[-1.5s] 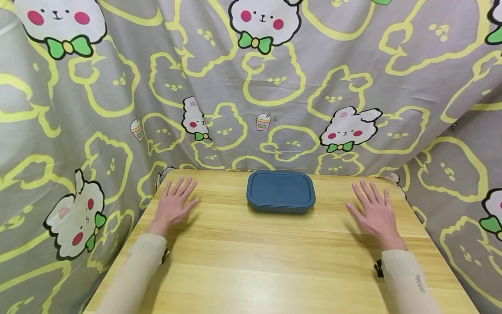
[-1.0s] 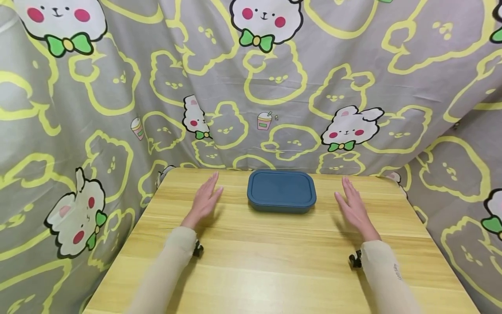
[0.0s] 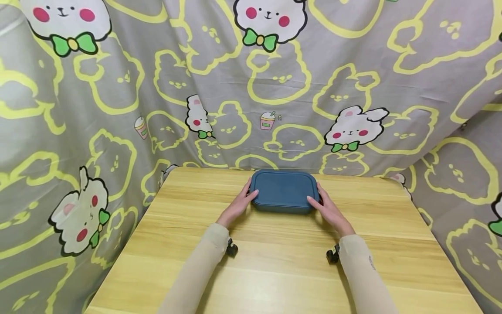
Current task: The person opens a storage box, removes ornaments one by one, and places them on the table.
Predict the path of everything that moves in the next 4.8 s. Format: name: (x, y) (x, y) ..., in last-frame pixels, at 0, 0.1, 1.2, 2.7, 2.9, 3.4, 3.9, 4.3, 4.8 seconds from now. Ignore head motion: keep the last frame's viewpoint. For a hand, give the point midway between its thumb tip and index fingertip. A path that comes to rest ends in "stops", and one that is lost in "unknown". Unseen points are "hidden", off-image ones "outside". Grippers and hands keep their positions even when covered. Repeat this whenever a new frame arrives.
blue storage box lid: (285, 189) (284, 189) (285, 189) (286, 186) (286, 186) (284, 185) (283, 191) (282, 202) (282, 213)

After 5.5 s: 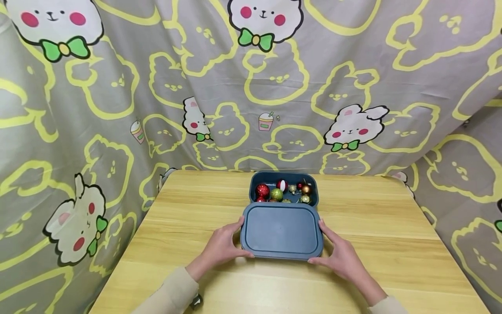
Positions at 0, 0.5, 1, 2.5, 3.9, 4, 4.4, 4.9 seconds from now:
left hand: (249, 238) (248, 242) (247, 245) (248, 242) (248, 243) (248, 242) (247, 223) (249, 195)

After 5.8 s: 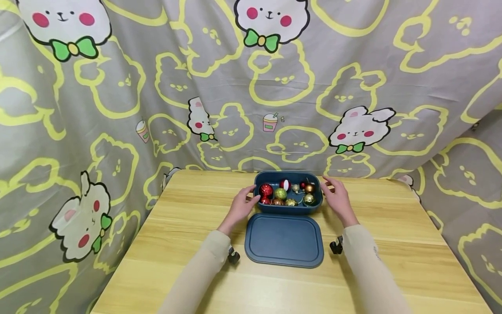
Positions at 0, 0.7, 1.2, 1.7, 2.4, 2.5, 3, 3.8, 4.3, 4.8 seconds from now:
left hand: (258, 191) (258, 192) (258, 191) (259, 191) (268, 186) (268, 185) (269, 187) (272, 188) stops

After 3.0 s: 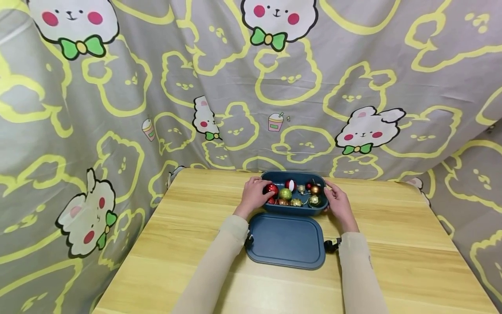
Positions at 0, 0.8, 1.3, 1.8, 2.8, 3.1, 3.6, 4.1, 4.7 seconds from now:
large red patterned ball ornament: (272, 190) (276, 190) (275, 191) (276, 191) (273, 182) (267, 178) (256, 173) (248, 175) (245, 180)
left hand: (273, 188) (277, 189) (277, 189) (277, 190) (274, 181) (268, 177) (256, 172) (247, 174) (245, 180)

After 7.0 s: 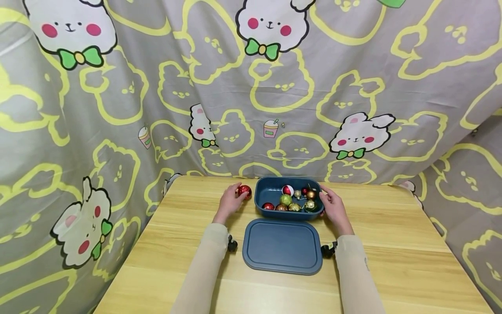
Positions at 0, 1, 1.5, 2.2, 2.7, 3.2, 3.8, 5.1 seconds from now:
lime green glitter ball ornament: (285, 200) (285, 200) (285, 200) (288, 200) (290, 200) (292, 202) (292, 202) (285, 190)
left hand: (244, 188) (274, 187) (286, 194) (289, 198) (291, 200) (294, 201) (295, 201) (287, 188)

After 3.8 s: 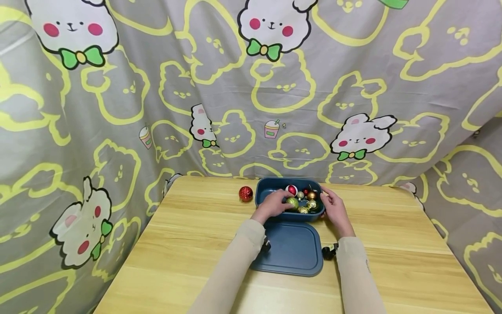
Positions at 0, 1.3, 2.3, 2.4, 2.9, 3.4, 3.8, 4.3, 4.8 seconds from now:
lime green glitter ball ornament: (293, 203) (286, 190) (249, 180) (246, 180) (235, 182) (230, 187) (230, 190) stops
left hand: (296, 202) (288, 189) (250, 178) (247, 178) (235, 181) (230, 186) (229, 188) stops

